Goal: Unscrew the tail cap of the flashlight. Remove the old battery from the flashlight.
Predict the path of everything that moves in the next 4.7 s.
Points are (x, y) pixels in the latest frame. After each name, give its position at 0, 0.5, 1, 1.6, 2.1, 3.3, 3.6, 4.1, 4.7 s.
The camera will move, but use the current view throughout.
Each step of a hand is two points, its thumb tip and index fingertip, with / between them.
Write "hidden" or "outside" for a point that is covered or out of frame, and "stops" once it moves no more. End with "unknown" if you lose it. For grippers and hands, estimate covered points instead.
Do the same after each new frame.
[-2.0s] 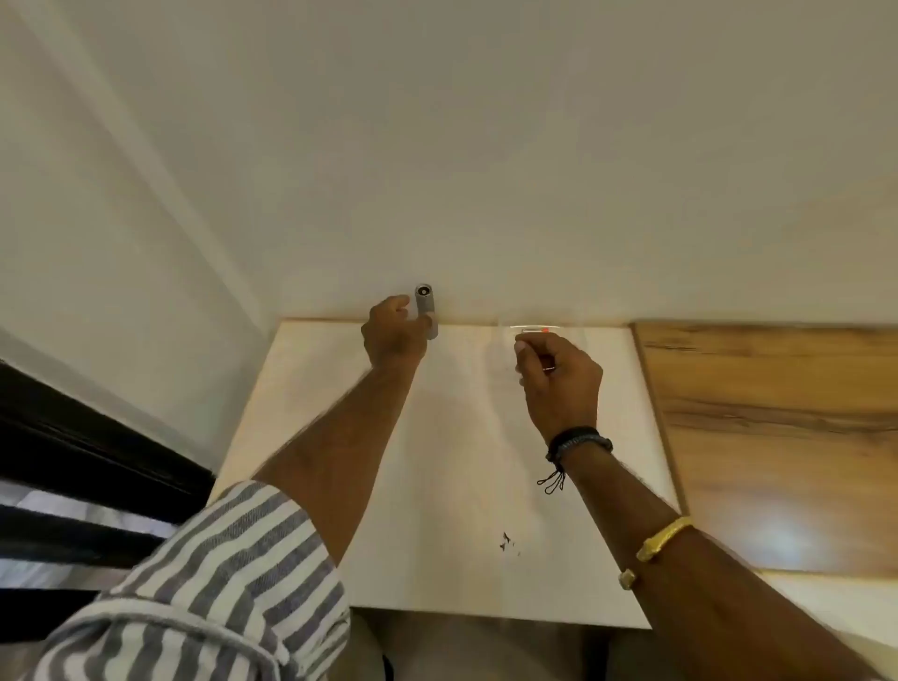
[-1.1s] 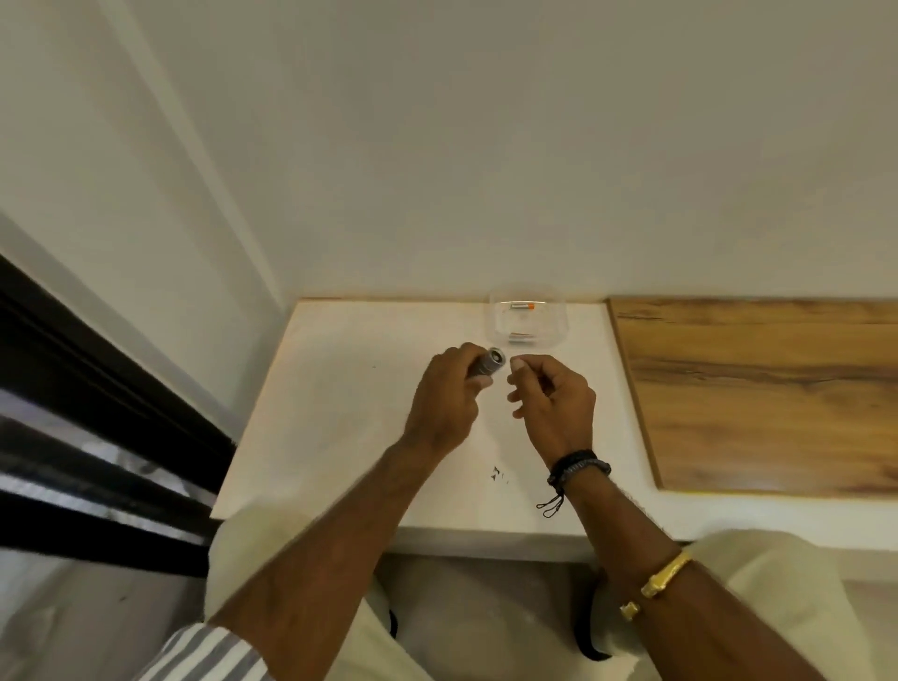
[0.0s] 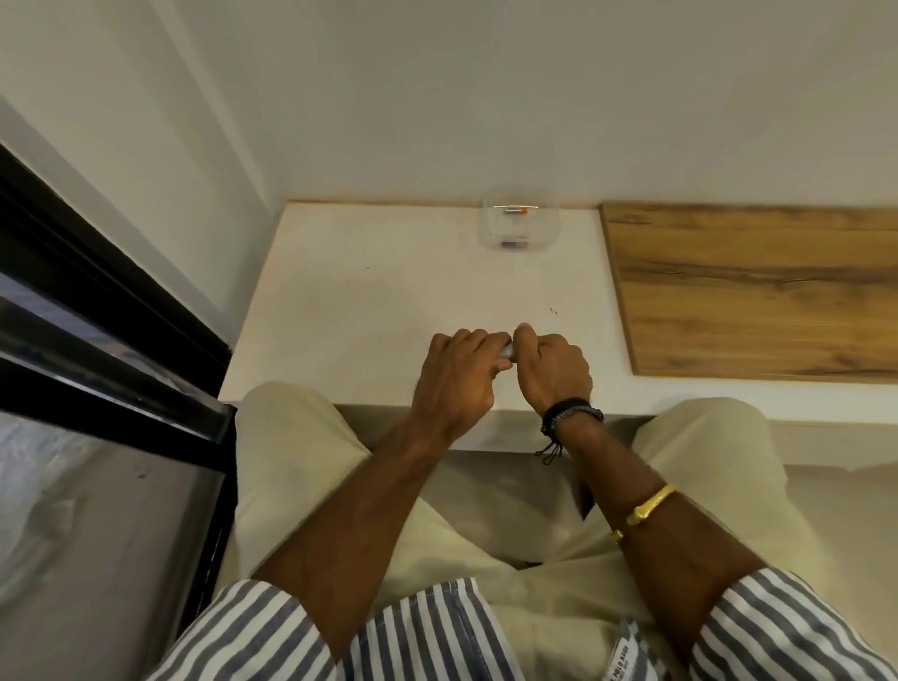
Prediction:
grey flashlight body: (495, 351) (484, 349) (483, 350) (487, 351) (489, 349) (489, 350) (482, 340) (480, 329) (500, 342)
grey flashlight tail cap: (514, 351) (500, 344) (501, 347) (507, 346) (507, 348) (506, 349) (522, 335) (549, 321) (548, 327)
thin metal pin: hidden hidden hidden hidden hidden hidden (544, 329) (571, 335) (516, 362)
left hand: (493, 356)/(504, 346) (492, 344)/(496, 344) (488, 349)/(488, 345) (488, 349)/(491, 340) (490, 352)/(494, 343) (492, 351)/(495, 342) (483, 342)/(485, 332) (482, 339)/(483, 321) (482, 342)/(505, 328)
right hand: (525, 324)/(524, 373) (503, 326)/(510, 354) (501, 345)/(502, 350) (498, 355)/(500, 325) (504, 337)/(504, 325) (510, 337)/(507, 342) (519, 341)/(518, 317) (545, 324)/(551, 325) (515, 325)/(497, 337)

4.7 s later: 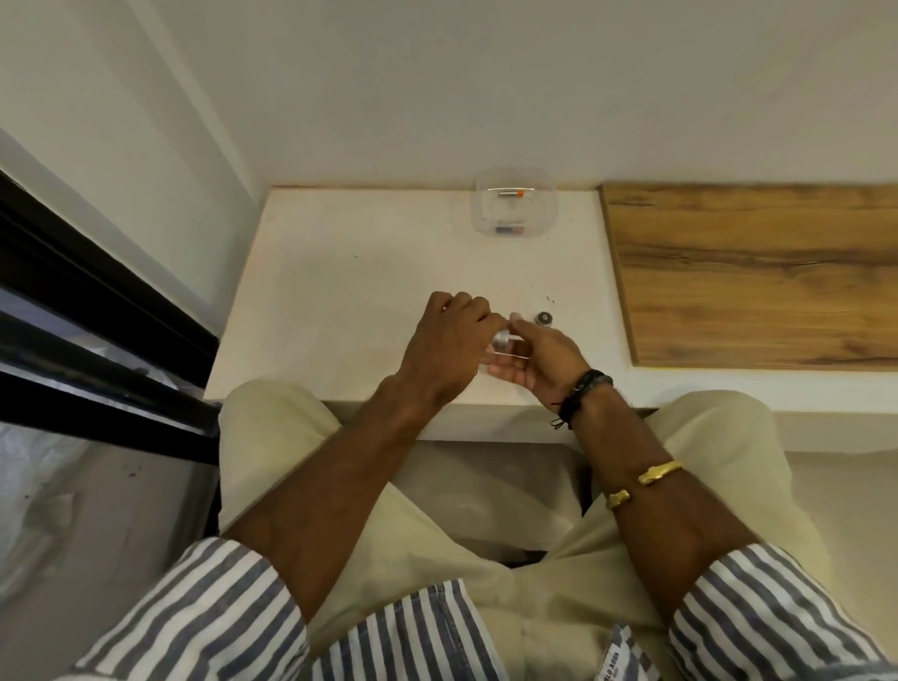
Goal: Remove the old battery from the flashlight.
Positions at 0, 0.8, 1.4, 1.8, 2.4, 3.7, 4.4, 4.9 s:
grey flashlight body: (494, 336) (455, 295) (453, 302) stops
black battery holder: hidden (521, 320) (521, 310) (498, 319) (489, 336) stops
left hand: (475, 336)/(499, 320) (455, 304)/(456, 290) (454, 312)/(441, 274) (492, 334)/(486, 309) (489, 347)/(487, 324) (490, 338)/(486, 323) (500, 340)/(497, 331) (485, 338)/(494, 333)
right hand: (510, 316)/(491, 330) (530, 322)/(523, 318) (536, 319)/(522, 311) (512, 327)/(495, 320) (498, 338)/(491, 338) (503, 326)/(499, 329) (514, 325)/(512, 330) (574, 312)/(572, 306)

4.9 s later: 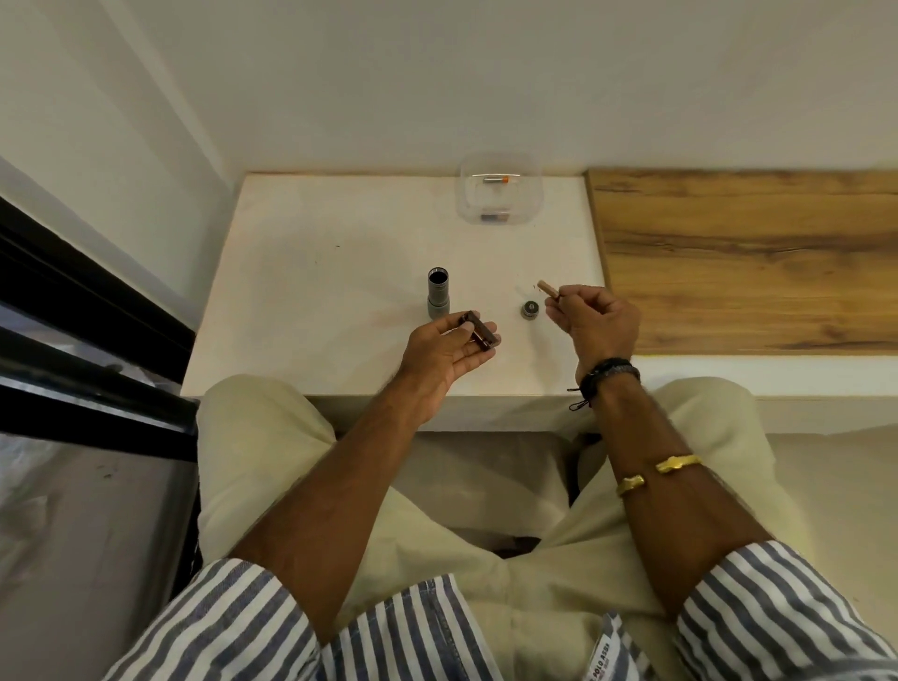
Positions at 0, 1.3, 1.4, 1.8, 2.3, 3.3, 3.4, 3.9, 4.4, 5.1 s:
black battery holder: (480, 330) (485, 331) (483, 335) (483, 334) (488, 344) (472, 329) (469, 334) (477, 333) (472, 334) (468, 348)
copper AAA battery: (550, 291) (537, 301) stops
copper AAA battery: hidden (488, 330) (489, 338) hidden hidden (512, 301) (535, 290) (547, 305) stops
right hand: (561, 301)/(559, 295) (510, 306)/(506, 303) (486, 316)/(482, 313) (488, 328)/(477, 316) (494, 345)/(484, 326) (530, 296)/(523, 282) (546, 301)/(546, 289) (552, 308)/(554, 306) (532, 305)/(530, 297) (473, 349)/(467, 329)

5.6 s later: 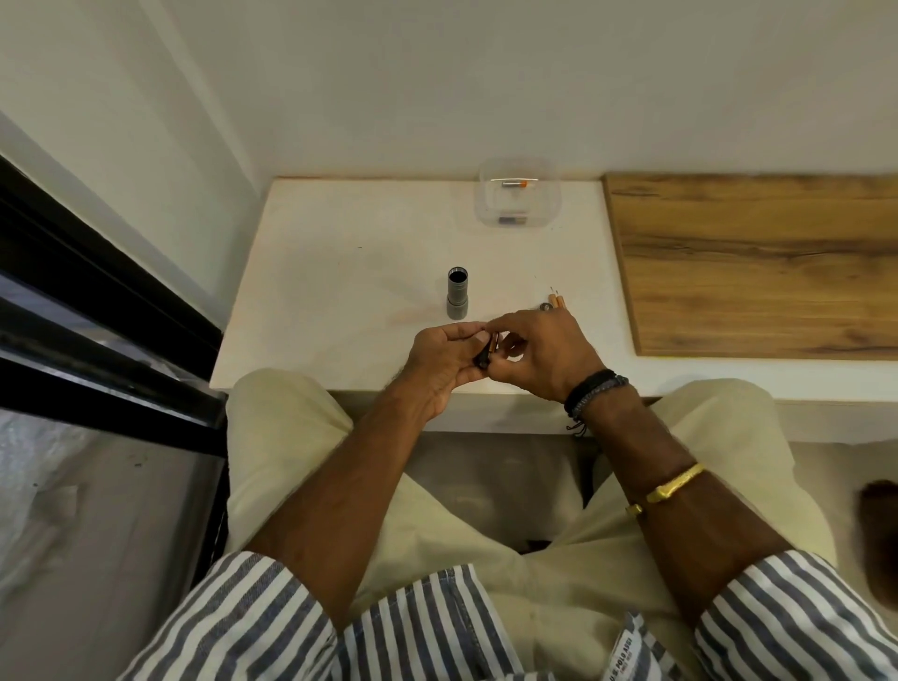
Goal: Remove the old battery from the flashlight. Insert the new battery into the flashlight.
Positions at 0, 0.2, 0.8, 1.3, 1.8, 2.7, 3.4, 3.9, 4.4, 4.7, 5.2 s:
black battery holder: (485, 351) (483, 351) (476, 331) (485, 330) (491, 319) (421, 256) (425, 255) (476, 291) (476, 304) (483, 306) (473, 286)
copper AAA battery: (492, 345) (490, 344) (487, 327) (575, 304) stops
copper AAA battery: hidden hidden hidden hidden hidden hidden (505, 184) (495, 286) (488, 302) (487, 296) (474, 280)
thin metal pin: hidden hidden (500, 334) (589, 311) (594, 322) hidden (527, 184) hidden hidden hidden hidden
left hand: (484, 336)/(492, 331) (481, 334)/(489, 330) (471, 321)/(472, 311) (477, 323)/(485, 311) (480, 311)/(491, 303) (405, 250)/(420, 243) (411, 249)/(426, 237) (464, 279)/(476, 267) (467, 292)/(474, 278) (474, 296)/(484, 283) (471, 281)/(475, 266)
right hand: (489, 354)/(483, 336) (490, 350)/(482, 333) (499, 336)/(498, 329) (580, 314)/(581, 307) (574, 311)/(574, 307) (517, 195)/(516, 194) (516, 189)/(502, 179) (506, 294)/(505, 282) (499, 314)/(490, 297) (492, 320)/(492, 300) (483, 300)/(487, 284)

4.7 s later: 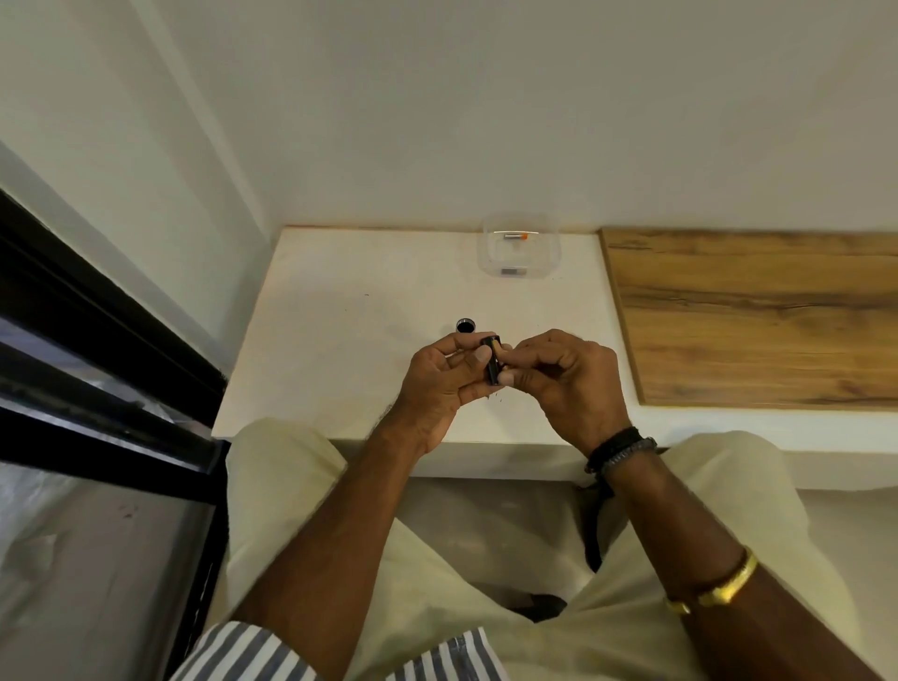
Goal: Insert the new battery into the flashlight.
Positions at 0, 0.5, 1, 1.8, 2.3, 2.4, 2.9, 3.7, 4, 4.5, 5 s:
black battery holder: (492, 359) (483, 340) (427, 311) (420, 312) (445, 331) (456, 336) (477, 349) (478, 356) (459, 339) (435, 329) (429, 316)
copper AAA battery: (498, 351) (485, 335) hidden hidden hidden hidden hidden hidden hidden hidden hidden
silver and orange battery: (515, 237) (515, 237) (515, 237) (513, 224) (518, 294) (509, 314) (489, 348) (483, 348) (464, 338) (436, 325) (422, 313)
left hand: (484, 349)/(494, 337) (481, 335)/(484, 320) (417, 308)/(424, 300) (414, 309)/(415, 297) (436, 325)/(447, 310) (444, 328)/(455, 312) (468, 344)/(476, 328) (469, 348)/(473, 331) (452, 337)/(458, 319) (433, 325)/(436, 315) (421, 312)/(430, 307)
right hand: (503, 375)/(503, 354) (494, 355)/(497, 339) (531, 245)/(530, 238) (521, 229)/(511, 214) (522, 295)/(516, 281) (517, 318)/(506, 300) (502, 349)/(497, 338) (487, 345)/(488, 332) (478, 362)/(475, 355) (515, 283)/(515, 277) (515, 259)/(506, 257)

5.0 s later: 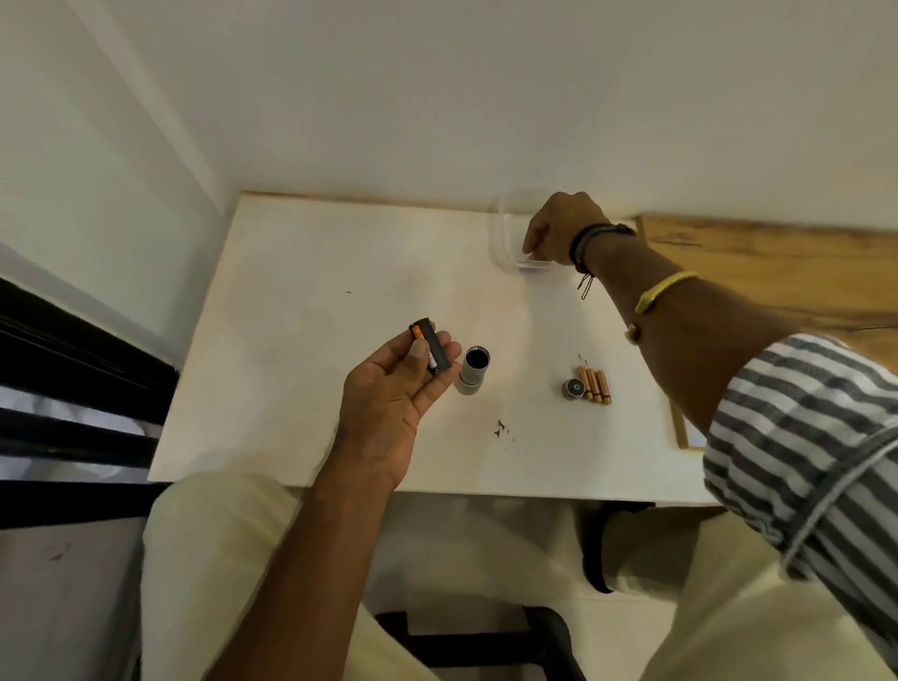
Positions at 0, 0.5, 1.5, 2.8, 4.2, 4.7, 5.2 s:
grey flashlight body: (473, 369) (473, 369) (473, 369) (473, 369) (473, 371) (490, 388) (506, 408)
black battery holder: (429, 345) (439, 347) (501, 417) (525, 424) (540, 419) (551, 408) (555, 408)
copper AAA battery: hidden (442, 345) (511, 414) (533, 418) (547, 410) (554, 401) (553, 411)
dark grey battery: (532, 265) (539, 214) (531, 444) hidden hidden hidden hidden
left hand: (420, 344)/(431, 329) (426, 349)/(434, 321) (498, 409)/(508, 386) (509, 421)/(519, 404) (482, 387)/(457, 346) (496, 397)/(488, 371) (501, 427)/(498, 387)
right hand: (536, 253)/(524, 249) (549, 220)/(532, 212) (555, 431)/(541, 422) (521, 443)/(540, 399) (539, 425)/(546, 392) (550, 423)/(561, 393) (569, 424)/(574, 396)

